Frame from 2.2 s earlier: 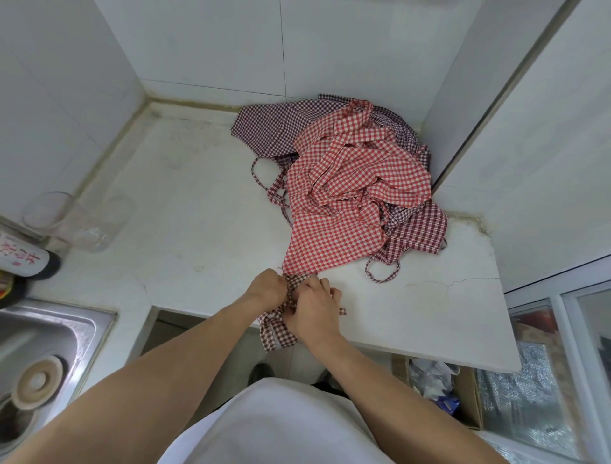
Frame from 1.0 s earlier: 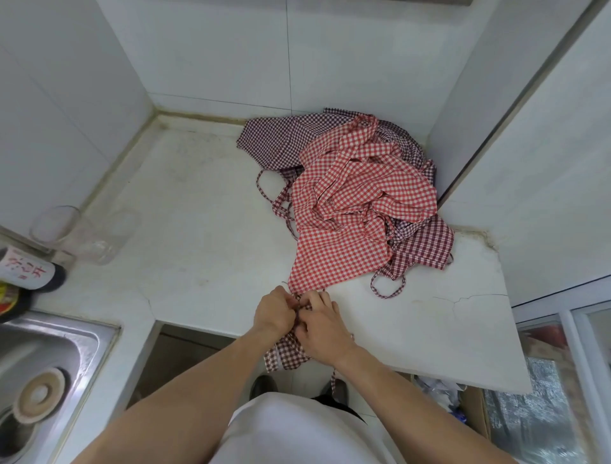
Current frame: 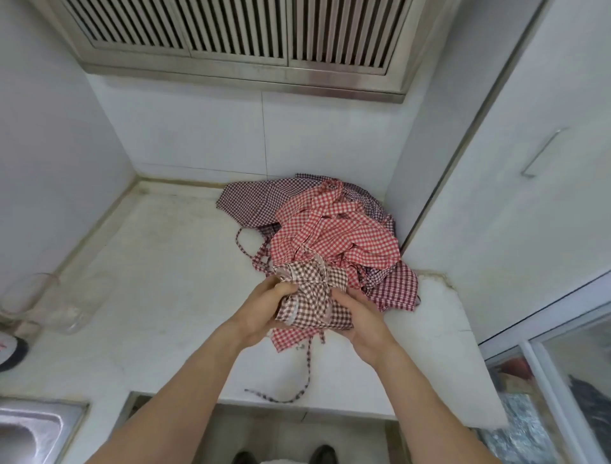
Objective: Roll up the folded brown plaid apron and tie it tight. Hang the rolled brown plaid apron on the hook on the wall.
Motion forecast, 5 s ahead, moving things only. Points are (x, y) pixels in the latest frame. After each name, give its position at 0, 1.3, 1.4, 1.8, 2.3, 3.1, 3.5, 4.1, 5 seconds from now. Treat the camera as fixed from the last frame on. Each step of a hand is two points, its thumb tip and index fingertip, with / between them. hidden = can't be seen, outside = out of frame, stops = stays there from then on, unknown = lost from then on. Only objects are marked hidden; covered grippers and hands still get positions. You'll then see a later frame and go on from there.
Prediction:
brown plaid apron: (311, 295) (457, 150) (476, 138) outside outside outside outside outside outside
left hand: (296, 282)/(300, 278) (451, 116)/(453, 121) (489, 88)/(481, 98) outside outside outside outside outside (417, 207)/(413, 203)
right hand: (332, 291)/(326, 286) (450, 157)/(467, 116) (465, 148)/(496, 101) outside outside outside outside outside (434, 228)/(430, 218)

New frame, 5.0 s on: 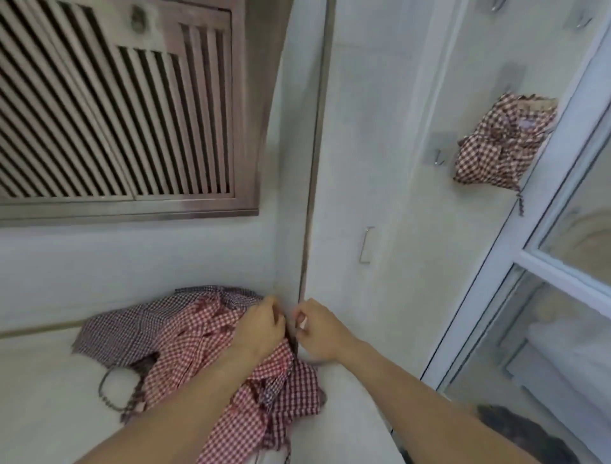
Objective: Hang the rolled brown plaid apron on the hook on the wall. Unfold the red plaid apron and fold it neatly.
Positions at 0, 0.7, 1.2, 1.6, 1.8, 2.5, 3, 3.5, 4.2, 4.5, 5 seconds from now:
red plaid apron: (205, 349) (170, 423) outside outside outside outside outside outside outside outside outside
left hand: (275, 320)/(272, 316) outside (48, 291)/(57, 284) (62, 316)/(91, 275) outside outside outside outside outside outside (18, 216)/outside
right hand: (295, 337)/(290, 327) outside (228, 349)/(229, 350) (79, 371)/(86, 334) (68, 348)/(86, 333) (99, 278)/(97, 237) outside outside outside (168, 196)/(195, 210) (60, 62)/(115, 122)

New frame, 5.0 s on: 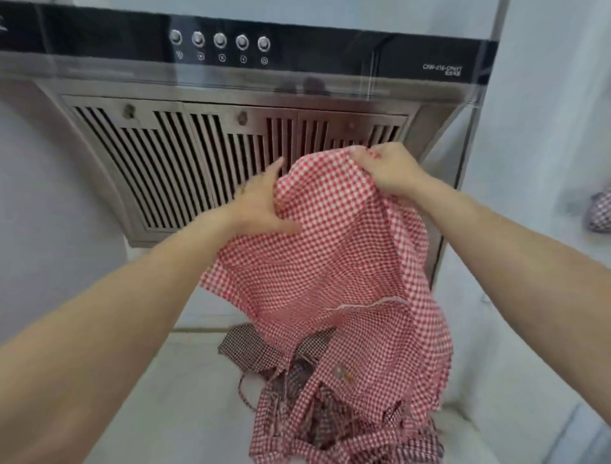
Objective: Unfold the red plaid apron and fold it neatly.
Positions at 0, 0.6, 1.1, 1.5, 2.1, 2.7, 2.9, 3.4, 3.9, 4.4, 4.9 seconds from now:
red plaid apron: (339, 277) (293, 348) (299, 373) (281, 366) (285, 358) (311, 320) (312, 338) (311, 294) (310, 425) outside (301, 420)
left hand: (309, 229)/(285, 162) (283, 273)/(282, 269) (321, 252)/(323, 265) (293, 220)/(305, 231) (231, 263)/(214, 271) (230, 246)/(225, 267) (231, 251)/(233, 262) (234, 251)/(231, 255) outside outside (209, 368)/(195, 354)
right hand: (346, 148)/(363, 178) (342, 308)/(341, 305) (314, 299)/(322, 269) (312, 387)/(321, 358) (407, 322)/(422, 322) (403, 271)/(396, 263) (388, 252)/(383, 259) (398, 240)/(397, 228) outside outside (372, 374)/(377, 360)

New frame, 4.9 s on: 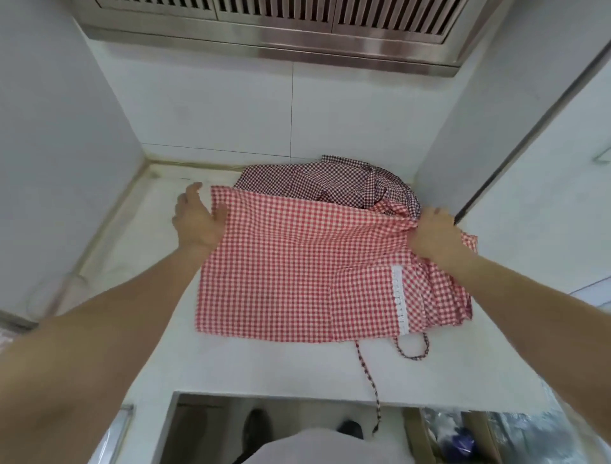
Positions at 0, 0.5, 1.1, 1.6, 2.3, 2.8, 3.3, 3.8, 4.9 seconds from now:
red plaid apron: (325, 268) (326, 284) (313, 296) (317, 299) (322, 308) (320, 317) (320, 318) (322, 318) (318, 344)
left hand: (224, 211)/(206, 195) (267, 330)/(242, 290) (302, 339)/(272, 302) (302, 364)/(264, 308) (283, 360)/(255, 313) (280, 355)/(250, 314) (277, 356)/(248, 313) (272, 353)/(244, 305) (339, 321)/(335, 283)
right hand: (410, 233)/(417, 219) (377, 318)/(377, 291) (411, 319)/(439, 301) (435, 304)/(434, 294) (536, 328)/(537, 325) outside (589, 353)/(607, 326) (608, 343)/outside (378, 332)/(384, 323)

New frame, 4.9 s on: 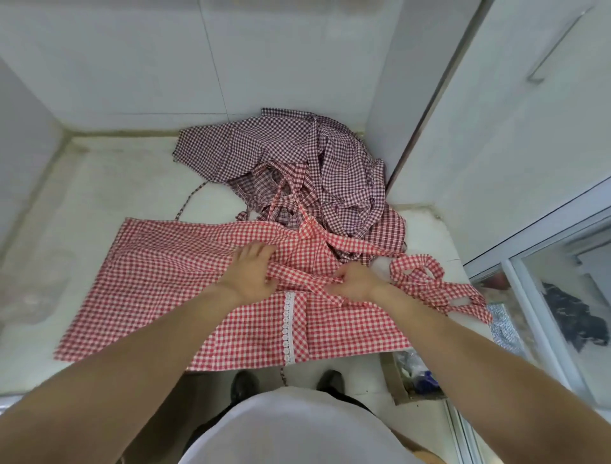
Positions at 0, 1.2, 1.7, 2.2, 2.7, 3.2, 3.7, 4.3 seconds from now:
red plaid apron: (263, 306) (264, 271) (265, 277) (248, 280) (243, 277) (240, 273) (238, 274) (225, 276)
left hand: (282, 281)/(278, 244) (294, 223)/(299, 225) (213, 225)/(210, 222) (164, 223)/(167, 205) (167, 212)/(154, 218) (145, 202)/(128, 200) (150, 206)/(140, 209) (168, 213)/(148, 194)
right hand: (322, 287)/(332, 278) (313, 217)/(310, 195) (327, 210)/(331, 207) (327, 213)/(337, 209) (325, 215)/(334, 210) (322, 215)/(334, 212) (315, 211)/(338, 199) (302, 210)/(313, 204)

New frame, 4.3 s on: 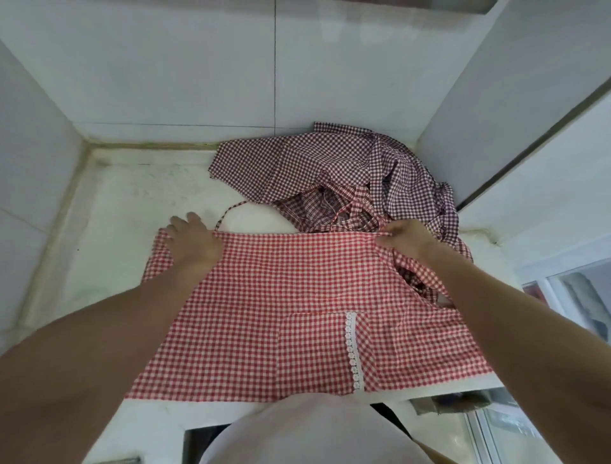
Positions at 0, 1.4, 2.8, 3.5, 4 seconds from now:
red plaid apron: (291, 316) (295, 313) (353, 327) (357, 320) (365, 323)
left hand: (220, 244)/(195, 222) (301, 298)/(249, 259) (403, 257)/(416, 262) (425, 234)/(405, 244) (421, 229)/(406, 238)
right hand: (374, 242)/(380, 233) (401, 282)/(397, 263) (469, 287)/(459, 269) (506, 251)/(512, 260) (522, 268)/(525, 263)

